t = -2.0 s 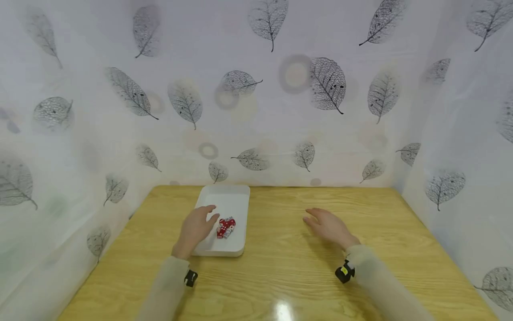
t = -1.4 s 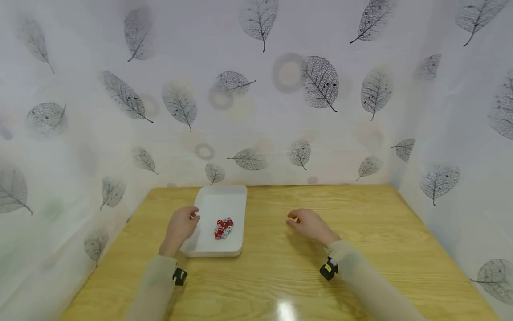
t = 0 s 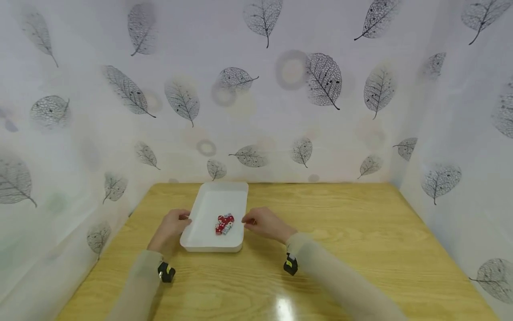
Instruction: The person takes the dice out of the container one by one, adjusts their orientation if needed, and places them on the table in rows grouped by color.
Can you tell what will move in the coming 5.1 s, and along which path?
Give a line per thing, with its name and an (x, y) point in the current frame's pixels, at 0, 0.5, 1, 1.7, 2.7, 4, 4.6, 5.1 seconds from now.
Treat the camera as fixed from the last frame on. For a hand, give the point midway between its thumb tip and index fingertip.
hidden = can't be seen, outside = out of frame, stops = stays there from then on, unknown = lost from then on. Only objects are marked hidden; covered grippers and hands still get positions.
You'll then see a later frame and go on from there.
red die: (231, 219) (231, 219) (231, 219) (231, 219) (232, 216) (261, 208) (264, 212) (264, 212)
right hand: (243, 225) (234, 221) (229, 220) (231, 221) (229, 220) (258, 210) (262, 214) (263, 215)

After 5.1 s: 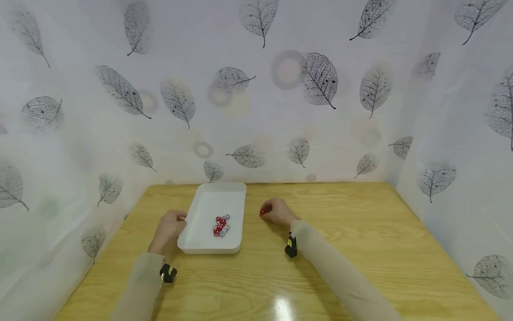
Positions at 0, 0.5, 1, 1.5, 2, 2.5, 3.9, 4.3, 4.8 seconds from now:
right hand: (261, 216) (260, 215) (260, 215) (260, 213) (263, 211) (257, 216) (221, 223) (219, 226) (220, 227)

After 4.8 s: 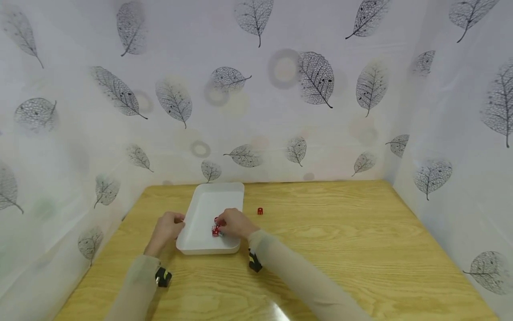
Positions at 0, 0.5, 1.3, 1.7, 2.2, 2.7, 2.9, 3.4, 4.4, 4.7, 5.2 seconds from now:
red die: (218, 228) (219, 227) (225, 215) (234, 212) (247, 215) (259, 215) (263, 213) (275, 207) stops
right hand: (217, 227) (219, 231) (222, 216) (231, 214) (243, 218) (256, 219) (260, 216) (271, 210) (276, 212) stops

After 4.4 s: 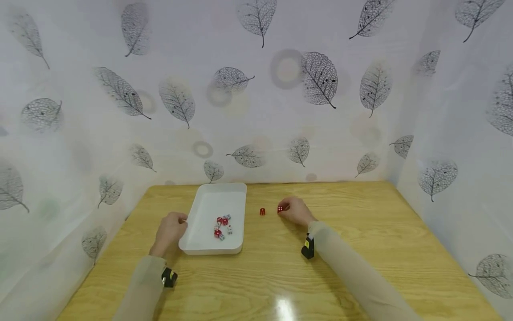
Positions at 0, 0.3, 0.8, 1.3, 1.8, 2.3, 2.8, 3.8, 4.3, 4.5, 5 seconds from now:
right hand: (278, 212) (278, 213) (278, 213) (284, 211) (282, 220) (268, 225) (250, 226) (224, 222) (218, 231) (216, 232) (215, 236)

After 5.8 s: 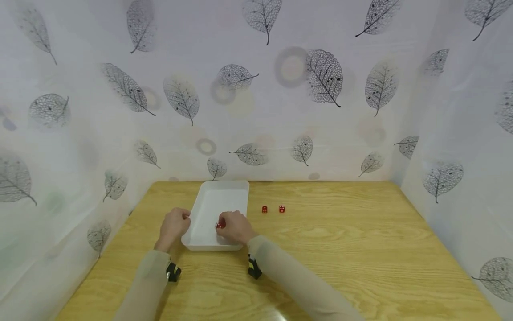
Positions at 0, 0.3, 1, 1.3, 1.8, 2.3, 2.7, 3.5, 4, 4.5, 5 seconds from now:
red die: (219, 226) (220, 222) (239, 215) (250, 218) (267, 219) (286, 218) (295, 213) (302, 208) stops
right hand: (218, 230) (217, 225) (235, 218) (247, 220) (265, 221) (282, 221) (293, 217) (300, 211) stops

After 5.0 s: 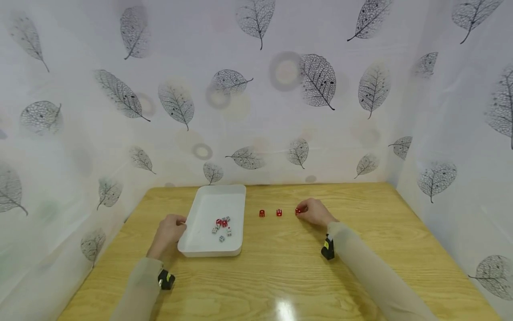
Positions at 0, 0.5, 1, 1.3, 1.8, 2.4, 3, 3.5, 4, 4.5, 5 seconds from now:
red die: (224, 224) (224, 224) (224, 224) (224, 224) (224, 224) (224, 224) (225, 224) (226, 224) (227, 218) (232, 216) (250, 220)
right hand: (297, 214) (295, 210) (270, 220) (255, 224) (233, 219) (224, 223) (222, 228) (223, 231) (222, 223) (228, 220) (246, 224)

